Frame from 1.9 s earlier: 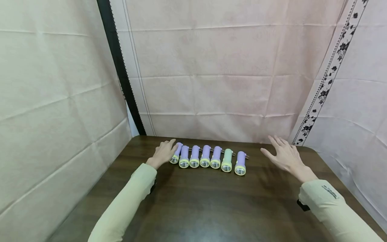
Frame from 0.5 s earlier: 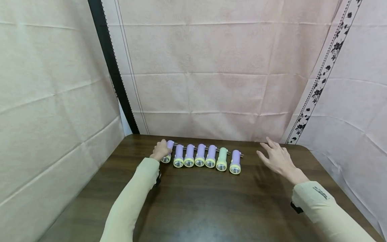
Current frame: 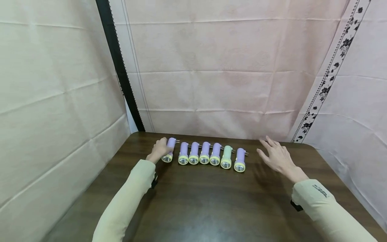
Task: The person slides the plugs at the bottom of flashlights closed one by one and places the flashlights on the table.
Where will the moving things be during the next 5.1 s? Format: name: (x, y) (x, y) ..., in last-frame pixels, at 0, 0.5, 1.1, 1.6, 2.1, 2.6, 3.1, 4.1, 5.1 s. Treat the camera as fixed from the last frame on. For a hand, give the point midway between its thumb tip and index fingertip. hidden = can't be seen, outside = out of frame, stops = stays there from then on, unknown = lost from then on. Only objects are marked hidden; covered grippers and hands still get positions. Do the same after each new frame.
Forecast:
purple flashlight with yellow rim: (169, 151) (173, 152) (178, 153) (181, 155) (184, 155) (189, 154) (193, 155) (200, 157) (205, 158)
left hand: (168, 145) (171, 146) (177, 148) (180, 149) (184, 149) (188, 149) (192, 150) (200, 151) (205, 154)
right hand: (258, 145) (254, 144) (248, 144) (243, 145) (239, 145) (236, 143) (232, 143) (229, 144) (223, 148)

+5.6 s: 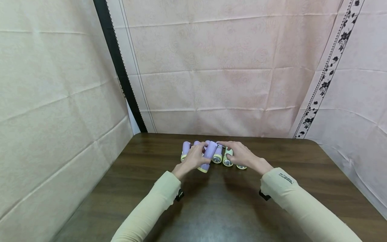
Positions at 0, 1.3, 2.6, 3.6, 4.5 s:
purple flashlight with yellow rim: (208, 157) (198, 162) (186, 177) stops
purple flashlight with yellow rim: (186, 150) (186, 150) (186, 150) (188, 147) (194, 142)
left hand: (208, 153) (199, 156) (192, 155) (184, 146) (190, 140)
right hand: (220, 148) (217, 149) (225, 154) (232, 151) (232, 146)

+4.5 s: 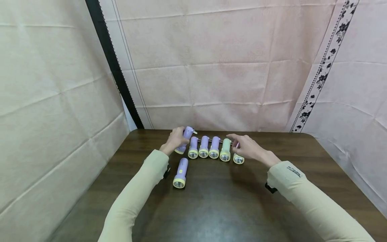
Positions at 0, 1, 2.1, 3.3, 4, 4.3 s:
purple flashlight with yellow rim: (185, 140) (200, 143) (204, 145) (197, 163) (194, 173) (193, 174)
left hand: (186, 136) (200, 140) (207, 143) (205, 153) (201, 167) (200, 168)
right hand: (228, 142) (224, 143) (216, 143) (218, 143) stops

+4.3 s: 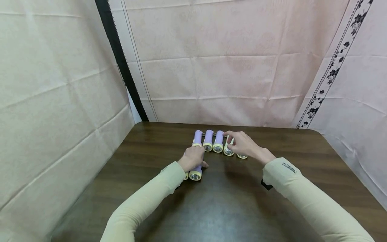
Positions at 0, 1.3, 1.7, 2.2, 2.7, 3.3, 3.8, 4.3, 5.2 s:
purple flashlight with yellow rim: (197, 139) (199, 143) (198, 136) (199, 134) (203, 135) (209, 137) (213, 137) (215, 139) (216, 139)
left hand: (204, 163) (197, 140) (195, 132) (197, 131) (202, 134) (208, 135) (212, 137) (214, 138) (215, 139)
right hand: (224, 140) (233, 141) (232, 138) (231, 137) (229, 137) stops

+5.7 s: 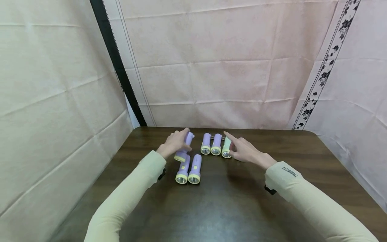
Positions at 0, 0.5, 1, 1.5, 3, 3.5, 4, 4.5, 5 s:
purple flashlight with yellow rim: (184, 147) (173, 162) (174, 165) (174, 159) stops
purple flashlight with yellow rim: (206, 144) (206, 144) (206, 144) (206, 144) (208, 139) (206, 137) (210, 138) (214, 139) (215, 139)
left hand: (189, 141) (177, 152) (177, 157) (182, 145) (206, 138) (206, 134) (210, 136) (214, 138) (215, 139)
right hand: (226, 142) (225, 143) (228, 144) (229, 143) (234, 142) (230, 138) (228, 138) stops

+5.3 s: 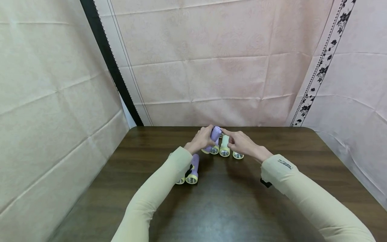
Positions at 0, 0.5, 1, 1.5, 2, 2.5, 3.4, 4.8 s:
purple flashlight with yellow rim: (213, 138) (214, 138) (208, 150) (206, 167) (205, 171) stops
purple flashlight with yellow rim: (215, 148) (215, 148) (215, 148) (215, 148) (215, 148) (215, 148) (215, 147) (210, 136)
left hand: (213, 138) (215, 138) (213, 141) (210, 158) (210, 163) (211, 156) (216, 142) (213, 134)
right hand: (223, 136) (222, 134) (225, 131) (226, 134) (226, 136) (228, 136) (234, 139) (230, 136)

